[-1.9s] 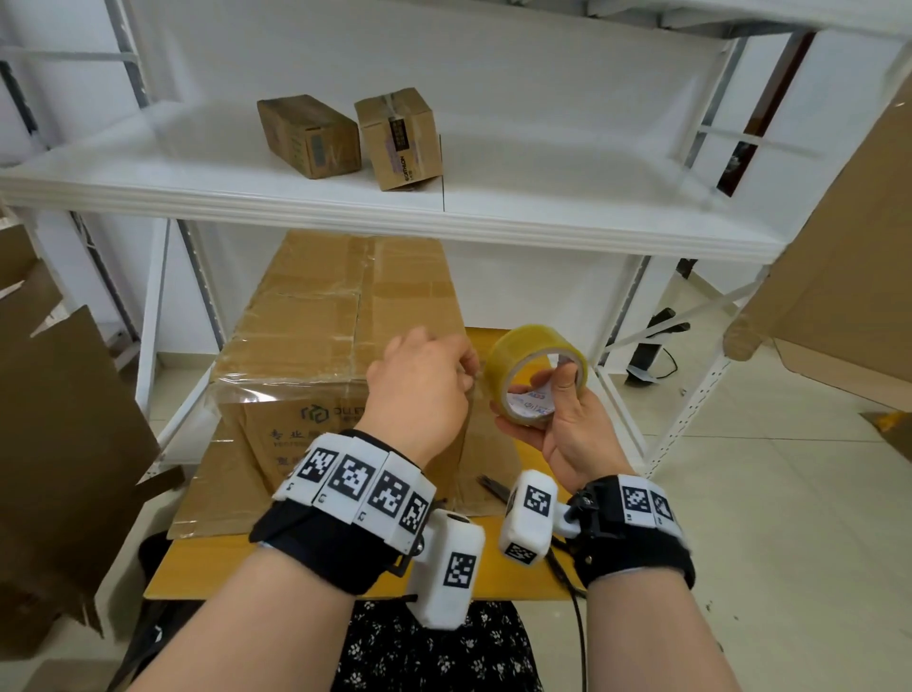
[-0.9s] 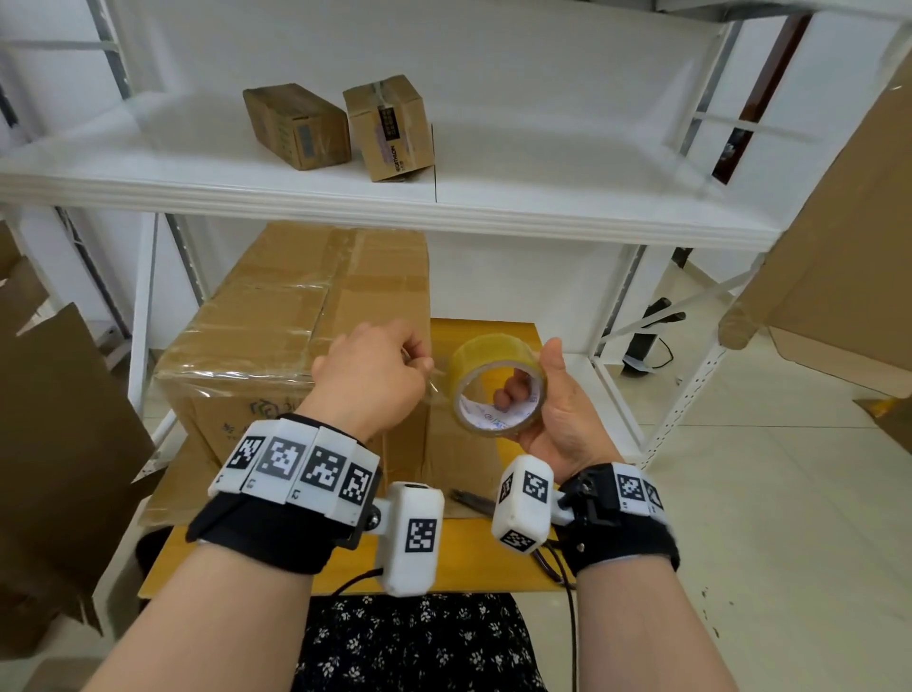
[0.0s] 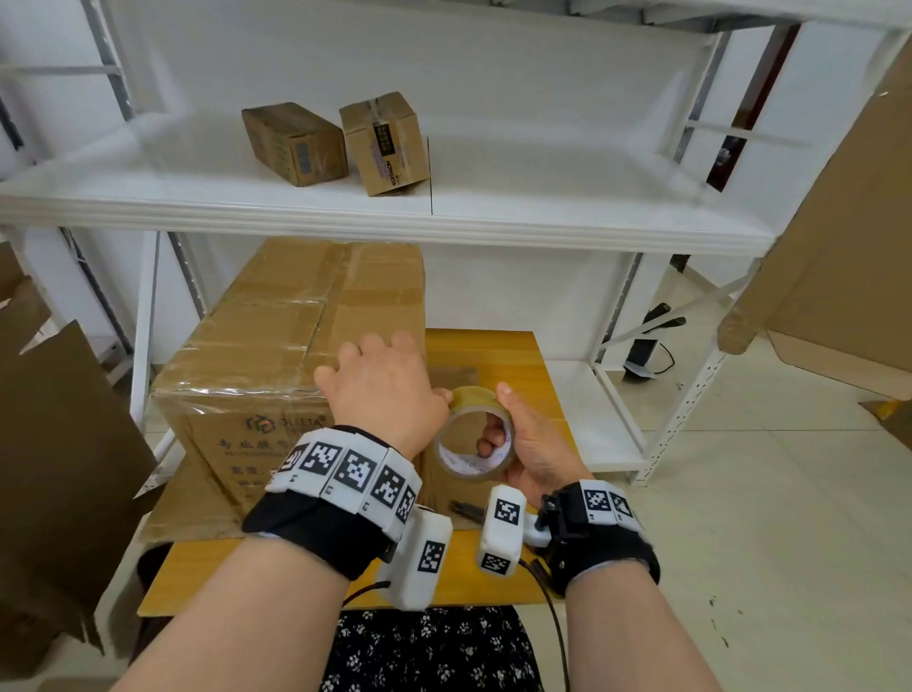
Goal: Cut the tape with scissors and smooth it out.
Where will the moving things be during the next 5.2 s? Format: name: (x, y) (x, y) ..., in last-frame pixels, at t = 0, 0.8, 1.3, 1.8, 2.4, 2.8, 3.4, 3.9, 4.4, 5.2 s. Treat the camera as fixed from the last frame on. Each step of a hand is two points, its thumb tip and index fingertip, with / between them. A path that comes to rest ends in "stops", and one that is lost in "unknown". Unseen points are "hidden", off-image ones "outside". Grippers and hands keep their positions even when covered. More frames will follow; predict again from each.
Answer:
roll of clear yellowish tape: (473, 434) (471, 436) (473, 435) (472, 443) (463, 444) (461, 456) (463, 451) (460, 453) (461, 450) (469, 445)
black-handled scissors: (484, 518) (484, 518) (484, 518) (484, 518) (484, 518) (484, 518) (522, 544) (528, 541) (544, 575) outside
left hand: (454, 383)/(402, 351) (433, 394)/(403, 357) (430, 395)/(400, 358) (434, 396)/(399, 356) (423, 396)/(398, 356) (423, 393)/(411, 374) (452, 470)/(420, 494) (461, 481)/(462, 493) (461, 486)/(469, 489) (492, 484)/(472, 484)
right hand: (496, 385)/(489, 419) (491, 385)/(487, 420) (482, 380)/(487, 416) (474, 385)/(483, 421) (466, 388)/(468, 424) (505, 408)/(498, 431) (550, 501)/(542, 509) (541, 544)/(560, 535) (568, 580)/(587, 587) (562, 498)/(525, 592)

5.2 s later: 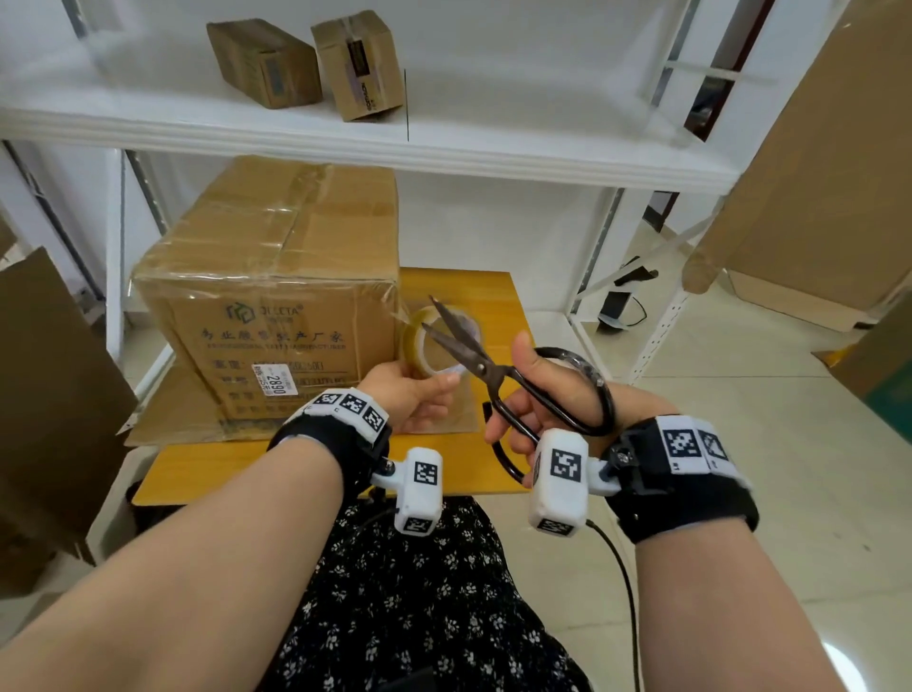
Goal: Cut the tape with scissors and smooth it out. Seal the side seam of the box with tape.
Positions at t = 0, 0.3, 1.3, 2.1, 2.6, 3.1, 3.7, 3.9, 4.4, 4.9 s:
roll of clear yellowish tape: (442, 342) (445, 342) (445, 339) (457, 368) (456, 387) (452, 419) (430, 436) (415, 429) (431, 425) (491, 384)
black-handled scissors: (506, 382) (505, 383) (474, 358) (508, 349) (527, 389) (490, 383) stops
left hand: (462, 375)/(445, 381) (462, 376)/(447, 379) (452, 382)/(436, 376) (469, 397)/(441, 388) (453, 416)/(436, 406) (428, 435)/(441, 425) (421, 427)/(419, 432) (407, 425)/(399, 437) (416, 418)/(421, 416) (442, 402)/(446, 397)
right hand: (516, 345)/(488, 449) (497, 327)/(484, 453) (471, 300)/(440, 420) (522, 297)/(485, 411) (508, 424)/(537, 431) (460, 368)/(453, 354) (439, 398)/(440, 394) (436, 389)/(439, 387) (437, 399)/(448, 396) (492, 397)/(490, 397)

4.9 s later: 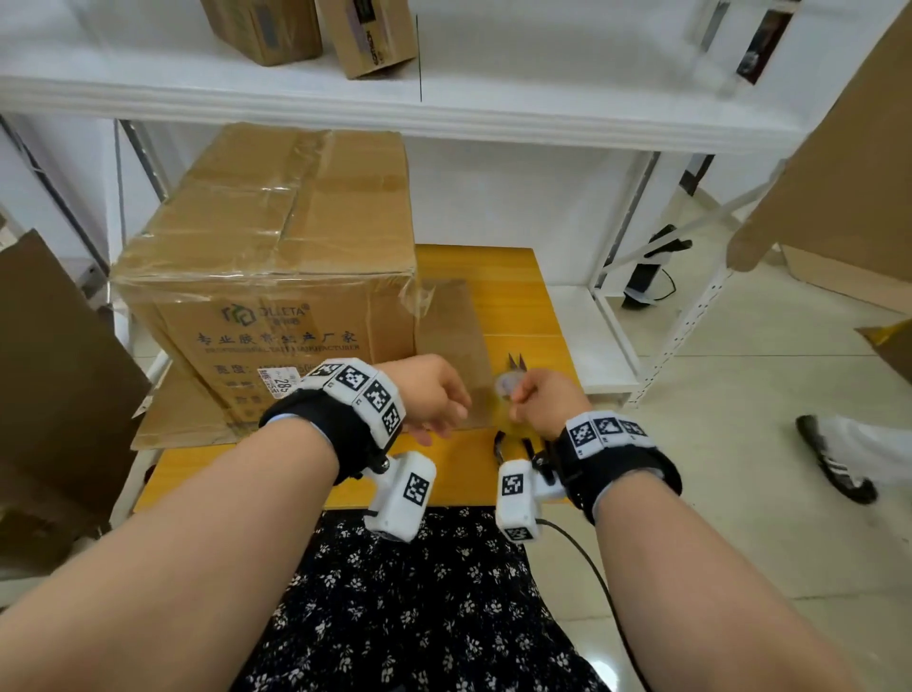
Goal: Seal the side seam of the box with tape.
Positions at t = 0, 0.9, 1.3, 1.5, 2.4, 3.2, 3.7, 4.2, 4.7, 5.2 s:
large cardboard box: (276, 277) (276, 277) (276, 277) (276, 277) (276, 277) (276, 277) (276, 277) (279, 272) (320, 267) (318, 268)
left hand: (461, 413)/(466, 404) (380, 235)/(413, 232) (382, 298)/(423, 239) (388, 327)/(430, 230) (414, 303)/(423, 230) (405, 291)/(425, 235) (411, 283)/(425, 237) (359, 285)/(375, 229) (330, 298)/(338, 218) (324, 300)/(335, 252)
right hand: (516, 401)/(514, 403) (425, 322)/(419, 320) (426, 310)/(426, 290) (423, 320)/(423, 303) (406, 331)/(418, 306) (409, 309)/(426, 309) (398, 325)/(417, 319) (375, 271)/(383, 250) (414, 268)/(407, 250) (325, 276)/(333, 250)

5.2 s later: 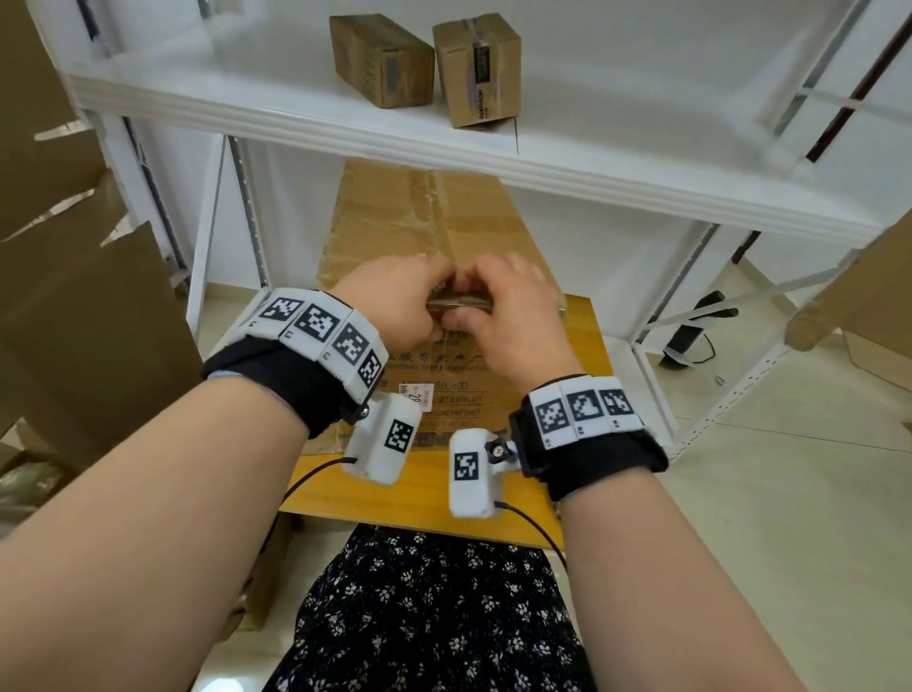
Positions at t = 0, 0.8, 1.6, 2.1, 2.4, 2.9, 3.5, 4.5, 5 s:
left hand: (438, 329)/(452, 287) (479, 308)/(466, 282) (407, 322)/(433, 243) (356, 328)/(396, 234) (318, 342)/(350, 222) (353, 337)/(330, 235) (332, 328)/(330, 277) (323, 318)/(316, 312) (334, 326)/(319, 320)
right hand: (445, 308)/(457, 286) (484, 301)/(489, 293) (452, 302)/(457, 284) (385, 303)/(395, 276) (369, 305)/(376, 277) (354, 304)/(369, 276) (322, 306)/(347, 283) (351, 308)/(351, 287) (360, 309)/(346, 283)

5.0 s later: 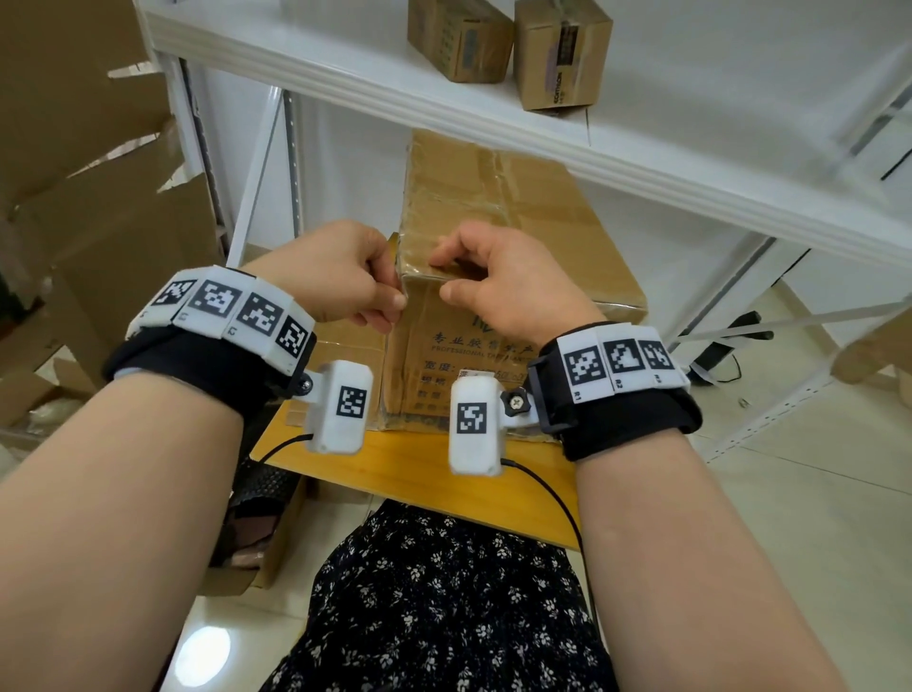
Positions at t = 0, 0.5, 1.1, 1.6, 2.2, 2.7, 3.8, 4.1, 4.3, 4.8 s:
large cardboard box: (509, 278) (509, 278) (509, 278) (509, 278) (511, 287) (489, 283) stops
left hand: (408, 300)/(394, 293) (421, 286)/(398, 286) (432, 360)/(396, 358) (454, 267)/(462, 225) (528, 316)/(529, 266) (595, 320)/(594, 269) (611, 317)/(590, 293) (637, 319)/(589, 291) (634, 310)/(589, 292) (624, 337)/(588, 287)
right hand: (437, 286)/(427, 258) (439, 284)/(430, 260) (442, 291)/(428, 263) (450, 293)/(443, 246) (552, 303)/(556, 261) (582, 300)/(579, 274) (603, 319)/(612, 310) (605, 316)/(610, 309) (606, 311)/(605, 310) (566, 364)/(579, 357)

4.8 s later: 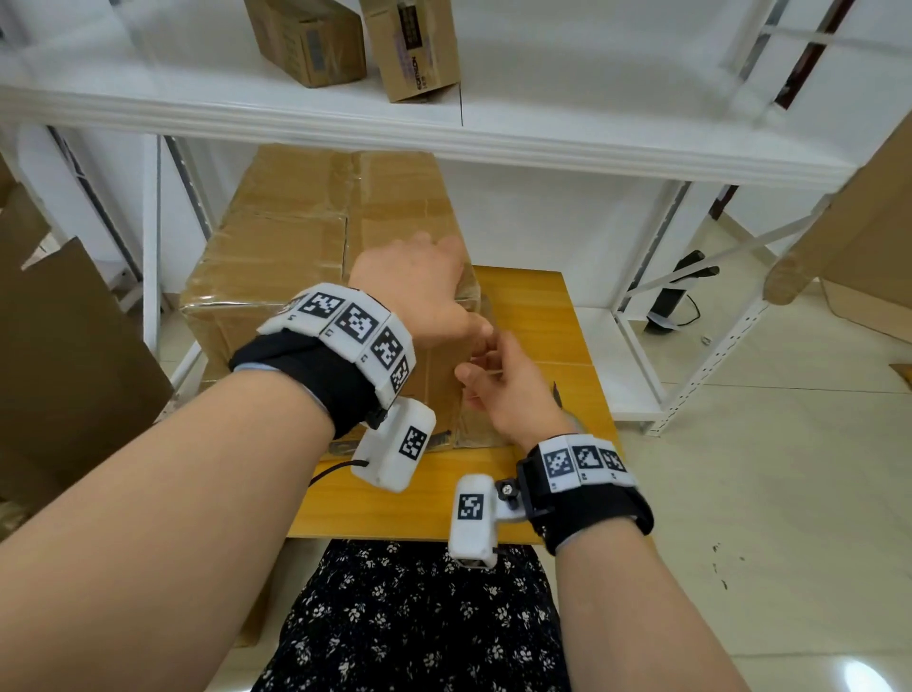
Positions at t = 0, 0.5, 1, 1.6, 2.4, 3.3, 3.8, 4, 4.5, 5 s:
large cardboard box: (338, 293) (338, 293) (338, 293) (334, 297) (351, 306) (294, 311) (324, 332) (321, 331) (275, 293) (239, 281)
left hand: (496, 323)/(451, 279) (486, 330)/(450, 283) (473, 333)/(450, 281) (453, 303)/(447, 280) (332, 360)/(301, 269) (351, 350)/(301, 262) (193, 369)/(260, 286) (181, 360)/(261, 282) (210, 228)/(242, 213) (411, 280)/(364, 237)
right hand: (458, 361)/(470, 350) (463, 353)/(477, 344) (447, 350)/(473, 333) (443, 279)/(442, 262) (447, 279)/(443, 263) (428, 329)/(380, 325) (475, 247)/(487, 228) (461, 215)/(467, 192) (461, 224)/(448, 227) (463, 237)/(442, 247)

